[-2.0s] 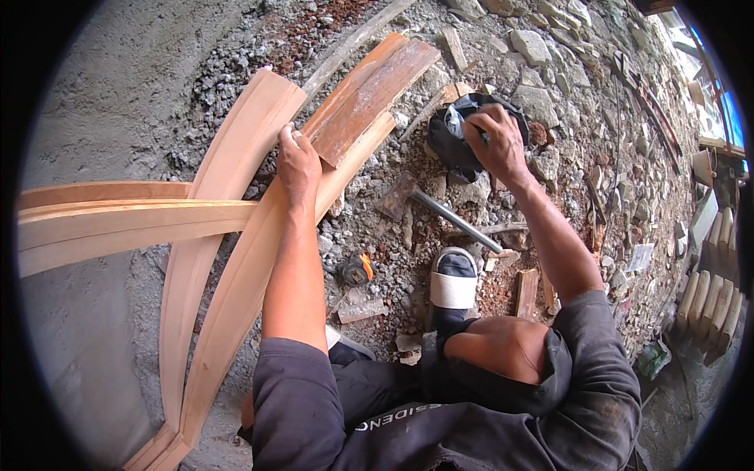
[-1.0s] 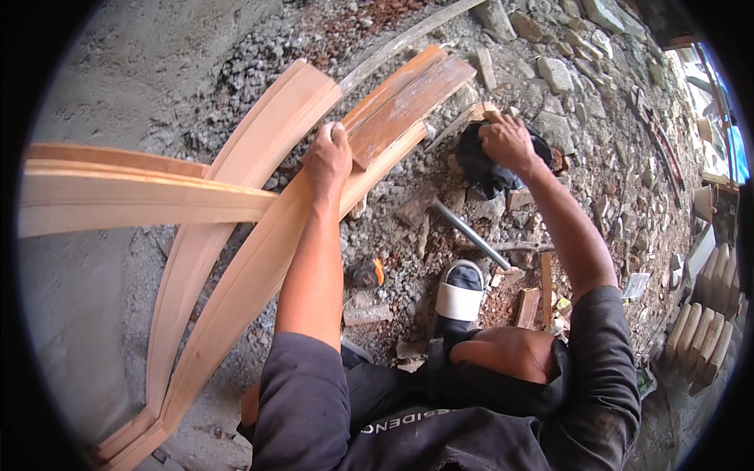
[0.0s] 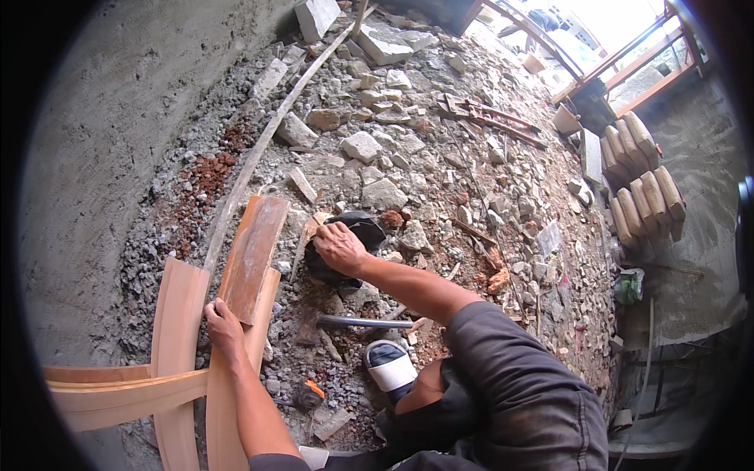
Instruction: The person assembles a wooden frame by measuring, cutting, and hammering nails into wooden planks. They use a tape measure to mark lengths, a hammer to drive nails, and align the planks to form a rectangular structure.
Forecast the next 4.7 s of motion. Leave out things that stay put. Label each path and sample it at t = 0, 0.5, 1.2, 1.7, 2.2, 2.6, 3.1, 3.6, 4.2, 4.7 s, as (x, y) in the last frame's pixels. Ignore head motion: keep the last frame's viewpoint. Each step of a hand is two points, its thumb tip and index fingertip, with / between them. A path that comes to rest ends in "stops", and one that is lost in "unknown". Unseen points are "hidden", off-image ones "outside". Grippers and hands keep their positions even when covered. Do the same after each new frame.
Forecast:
hatchet hammer with metal handle: (346, 323) (346, 323) (330, 317) (294, 297) (217, 272) (215, 266) (225, 266) (228, 287) (288, 286) (346, 339)
left hand: (214, 301)/(212, 303) (287, 279)/(295, 267) (214, 292)/(217, 293) (219, 292)/(215, 290) (219, 293)/(219, 290) (211, 299)/(208, 293) (208, 300)/(203, 296) (207, 302)/(202, 298) (208, 300)/(203, 297) (207, 294)/(201, 296)
right hand: (316, 249)/(316, 243) (291, 268)/(293, 263) (364, 329)/(363, 314) (323, 320)/(316, 301) (256, 296)/(245, 270) (256, 295)/(244, 268) (265, 291)/(248, 266) (270, 296)/(253, 274) (324, 310)/(326, 291) (371, 348)/(373, 337)

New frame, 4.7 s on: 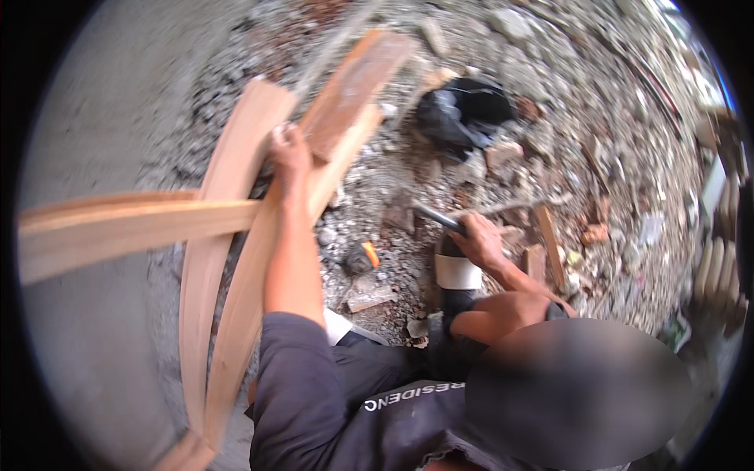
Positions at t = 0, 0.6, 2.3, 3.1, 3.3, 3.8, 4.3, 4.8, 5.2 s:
short orange-brown varnished board: (535, 263) (535, 263) (379, 84) (266, 90) (270, 85) (268, 88) (341, 80) (356, 79) (354, 81)
left hand: (287, 125)/(280, 127) (259, 150)/(249, 144) (292, 156)/(285, 135) (265, 125)/(236, 106) (264, 125)/(236, 105) (263, 124)/(234, 110) (334, 112)/(299, 93) (347, 114)/(312, 92) (348, 120)/(312, 97)
right hand: (450, 235)/(458, 223) (490, 219)/(490, 217) (399, 43)/(406, 28) (518, 211)/(516, 204) (532, 219)/(531, 213) (520, 225)/(522, 221) (504, 229)/(504, 224) (502, 230)/(502, 225) (498, 223)/(496, 218)

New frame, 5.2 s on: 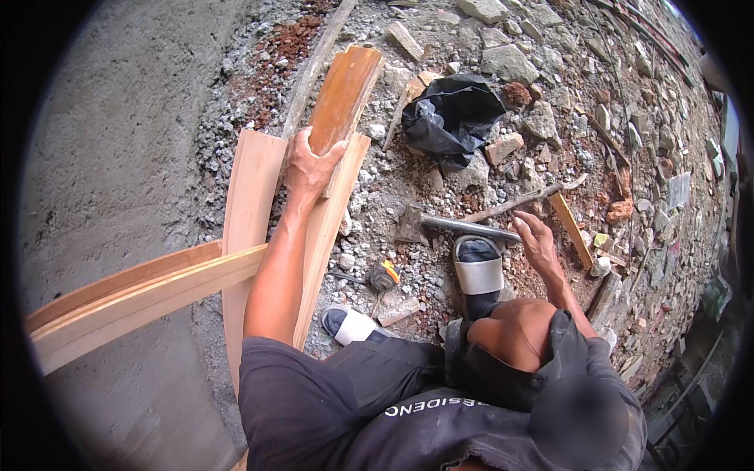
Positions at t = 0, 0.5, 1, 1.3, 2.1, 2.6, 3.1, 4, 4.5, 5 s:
short orange-brown varnished board: (342, 106) (343, 105) (339, 112) (336, 116) (337, 114) (343, 113) (350, 105) (253, 129) (265, 121) (266, 118)
left hand: (345, 145)/(308, 129) (345, 146)/(308, 130) (351, 147)/(315, 130) (351, 148)/(316, 131) (352, 146)/(316, 129) (353, 146)/(316, 130) (353, 146)/(316, 129) (259, 164)/(232, 157) (270, 156)/(243, 148) (277, 154)/(245, 144)
right hand: (517, 221)/(515, 214) (447, 131)/(450, 106) (354, 111)/(328, 78) (353, 116)/(335, 82) (350, 117)/(334, 81) (357, 115)/(336, 80) (428, 114)/(416, 84) (476, 246)/(472, 236) stops

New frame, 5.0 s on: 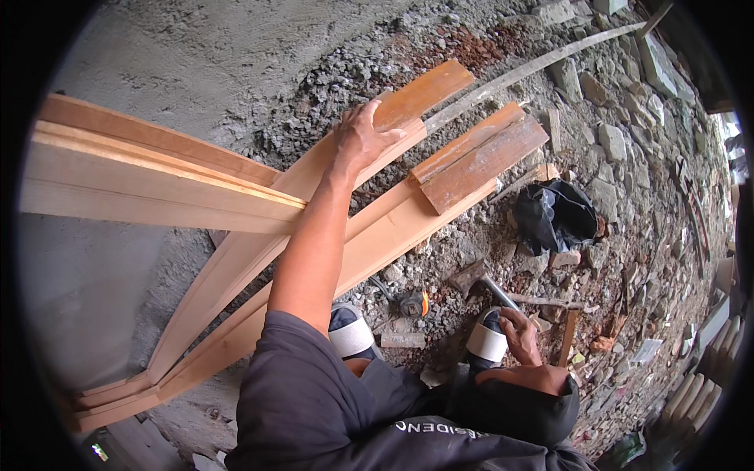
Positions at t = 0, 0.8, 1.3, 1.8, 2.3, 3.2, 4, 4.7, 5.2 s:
short orange-brown varnished board: (416, 98) (417, 99) (421, 97) (415, 92) (417, 92) (424, 95) (423, 96) (416, 93) (433, 88)
left hand: (402, 136)/(373, 101) (404, 134)/(375, 100) (406, 131)/(381, 95) (397, 126)/(374, 95) (397, 127)/(375, 99) (408, 131)/(390, 92) (402, 118)/(391, 95) (405, 113)/(399, 103) (406, 110)/(402, 106)
right hand: (503, 321)/(503, 313) (507, 321)/(509, 314) (507, 321)/(507, 314) (530, 299)/(531, 290) (545, 207)/(542, 202) (540, 211)/(539, 210) (524, 159)/(524, 153) (408, 94)/(412, 96) (411, 107)/(416, 105)

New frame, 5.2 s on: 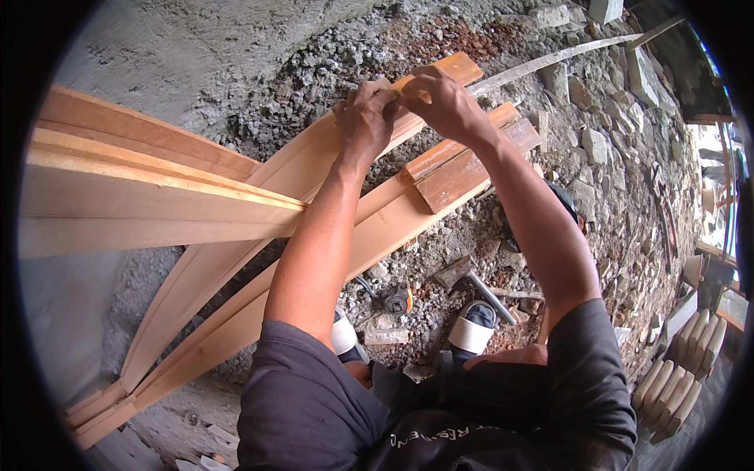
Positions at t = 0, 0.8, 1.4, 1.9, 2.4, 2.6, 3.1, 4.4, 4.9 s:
hatchet hammer with metal handle: (478, 286) (489, 247) (426, 83) (436, 71) (419, 109) (450, 47) (420, 110) (420, 110) (431, 134)
short orange-brown varnished board: (424, 82) (417, 87) (411, 90) (407, 93) (426, 87) (406, 96) (420, 84) (425, 85) (418, 88)
left hand: (393, 104)/(389, 99) (392, 105)/(386, 100) (392, 105)/(386, 101) (396, 120)/(377, 83) (399, 122)/(372, 74) (394, 124)/(368, 78) (394, 119)/(366, 66) (394, 125)/(364, 71) (394, 125)/(363, 74)
right hand: (403, 102)/(406, 99) (494, 266)/(496, 253) (441, 119)/(443, 92) (448, 112)/(450, 79) (445, 126)/(441, 94) (445, 106)/(442, 69) (445, 126)/(445, 97) (438, 127)/(439, 106) (450, 164)/(461, 159)

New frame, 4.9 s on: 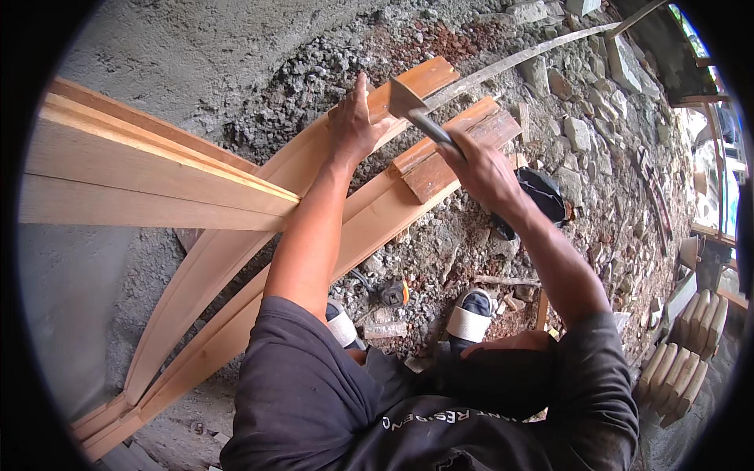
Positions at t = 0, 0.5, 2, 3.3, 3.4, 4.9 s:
hatchet hammer with metal handle: (424, 124) (480, 283) (479, 295) (479, 295) (479, 295) (519, 234)
short orange-brown varnished board: (412, 85) (399, 86) (393, 97) stops
thin dark brown wooden slat: hidden hidden (558, 198) (518, 199) (518, 199) (410, 245)
left hand: (390, 121)/(360, 73) (360, 117)/(331, 89) (499, 237)/(487, 205) (467, 230)/(450, 197) (465, 231)/(448, 197) (383, 272)/(372, 260)
right hand: (443, 154)/(454, 150) (456, 290)/(468, 285) (594, 205)/(582, 179) (584, 187)/(574, 182) (582, 188)/(572, 182) (501, 247)/(507, 229)

